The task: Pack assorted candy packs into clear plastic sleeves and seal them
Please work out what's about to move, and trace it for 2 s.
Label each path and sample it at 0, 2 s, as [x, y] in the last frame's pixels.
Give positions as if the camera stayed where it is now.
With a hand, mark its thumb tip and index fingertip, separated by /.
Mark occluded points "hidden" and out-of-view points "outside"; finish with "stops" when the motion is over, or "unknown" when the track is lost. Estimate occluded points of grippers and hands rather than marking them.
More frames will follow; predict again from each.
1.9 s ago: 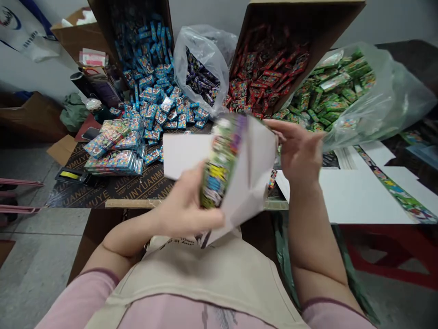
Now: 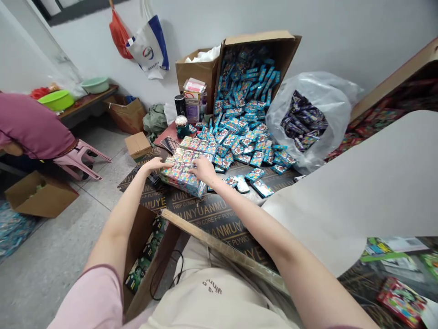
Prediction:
stack of sleeved candy packs: [181, 169] [219, 204]
left hand: [175, 164]/[170, 162] [208, 220]/[208, 176]
right hand: [188, 169]/[190, 166] [221, 226]/[223, 188]

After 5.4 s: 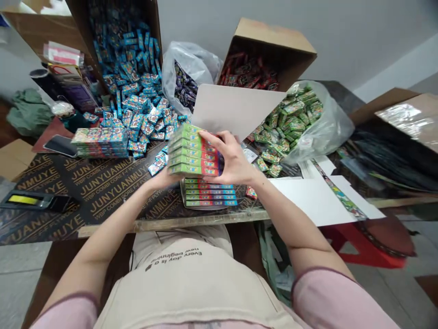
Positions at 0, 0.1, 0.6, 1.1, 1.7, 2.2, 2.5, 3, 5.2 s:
printed candy display box with white inner lid: [224, 133] [224, 133] [224, 133] [224, 133] [224, 133] [210, 148] [211, 150] [207, 200] [134, 218]
stack of sleeved candy packs: [194, 154] [206, 159] [207, 175] [205, 175] [208, 172] [194, 167] [194, 167] hidden hidden
right hand: [200, 180]/[198, 133] [208, 175]/[205, 141] [209, 186]/[198, 162] [211, 177]/[210, 159] [226, 167]/[223, 155] [219, 161]/[223, 152] [221, 184]/[217, 172] [216, 209]/[226, 215] [58, 205]/[63, 195]

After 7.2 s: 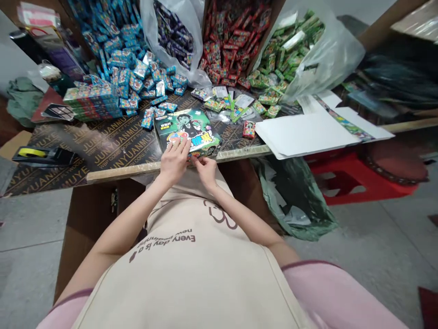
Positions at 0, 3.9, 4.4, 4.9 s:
clear plastic sleeve with printed card: hidden hidden [228, 104] [197, 107]
left hand: [187, 159]/[192, 140] [110, 205]/[72, 212] [168, 129]/[157, 111] [206, 137]/[191, 76]
right hand: [192, 155]/[197, 167] [160, 119]/[162, 110] [230, 97]/[237, 95] [200, 124]/[201, 124]

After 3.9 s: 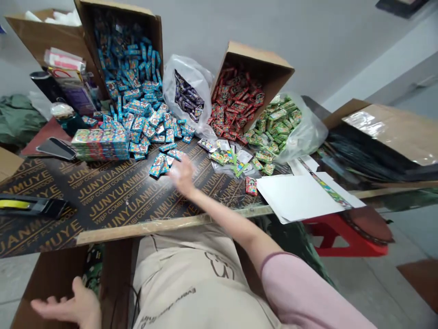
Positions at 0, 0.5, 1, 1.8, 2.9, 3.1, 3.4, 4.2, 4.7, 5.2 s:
clear plastic sleeve with printed card: hidden [231, 161] [212, 178] [203, 198] [202, 193] [203, 199] [198, 190] [207, 186] [207, 189] [208, 191]
left hand: [91, 274]/[37, 293] [178, 191]/[171, 175] [220, 211]/[214, 159] [210, 192]/[214, 181] [211, 201]/[209, 187] [205, 196]/[205, 193] [199, 184]/[195, 193] [204, 182]/[200, 178] [206, 173]/[202, 170] [207, 175]/[202, 176]
right hand: [169, 174]/[171, 163] [233, 156]/[239, 154] [212, 190]/[214, 193] [211, 182]/[213, 176] [219, 194]/[204, 183] [214, 181]/[204, 166] [208, 170]/[201, 164] [209, 167]/[208, 162] [213, 168]/[211, 167] [212, 174]/[211, 174]

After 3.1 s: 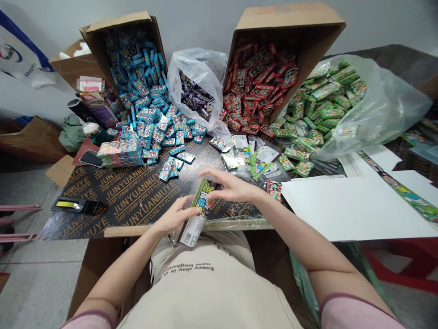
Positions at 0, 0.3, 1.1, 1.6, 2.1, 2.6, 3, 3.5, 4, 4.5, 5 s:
clear plastic sleeve with printed card: [196, 212] [194, 201] [208, 194] [203, 200] [202, 204] [199, 201] [173, 205] [171, 205] [168, 203] [173, 200] [174, 196]
blue candy pack: [185, 158] [185, 158] [185, 158] [185, 158] [185, 158] [185, 158] [184, 159] [197, 170] [201, 191] [201, 199] [189, 191]
left hand: [201, 209]/[204, 203] [195, 194]/[193, 203] [203, 192]/[203, 185] [202, 183]/[201, 179] [203, 186]/[199, 187] [194, 188]/[196, 190] [150, 200]/[149, 198] [194, 219]/[198, 197] [193, 206]/[188, 175] [193, 213]/[194, 177] [196, 201]/[186, 169]
right hand: [205, 195]/[197, 178] [203, 181]/[200, 173] [209, 176]/[211, 168] [212, 177]/[211, 175] [208, 185]/[208, 184] [210, 184]/[203, 181] [190, 164]/[182, 153] [200, 178]/[193, 163] [199, 204]/[199, 180] [198, 213]/[195, 190] [198, 192]/[195, 179]

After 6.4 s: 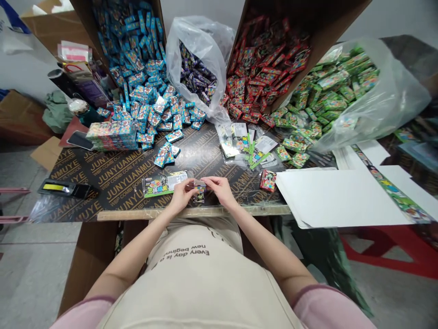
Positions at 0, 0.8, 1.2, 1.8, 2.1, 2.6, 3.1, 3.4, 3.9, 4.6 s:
clear plastic sleeve with printed card: [166, 185] [166, 185] [166, 185] [166, 184] [167, 184] [172, 182] [176, 185] [178, 184] [173, 185] [173, 185]
purple candy pack: [198, 190] [200, 197] [200, 175] [202, 186] [197, 178] hidden hidden hidden hidden hidden
red candy pack: hidden hidden hidden hidden hidden hidden hidden [251, 111] [224, 147] [208, 174]
left hand: [201, 190]/[198, 182] [199, 200]/[202, 198] [197, 178]/[192, 171] [190, 186]/[183, 162] [180, 194]/[177, 164] [184, 191]/[177, 160] [198, 198]/[199, 174] [198, 198]/[199, 173] [209, 175]/[203, 156] [211, 178]/[205, 176]
right hand: [204, 178]/[201, 180] [204, 198]/[201, 197] [209, 173]/[212, 173] [201, 196]/[195, 173] [194, 190]/[193, 168] [193, 186]/[195, 166] [247, 123]/[257, 109] [247, 116]/[253, 106] [230, 144]/[223, 145] [206, 183]/[214, 159]

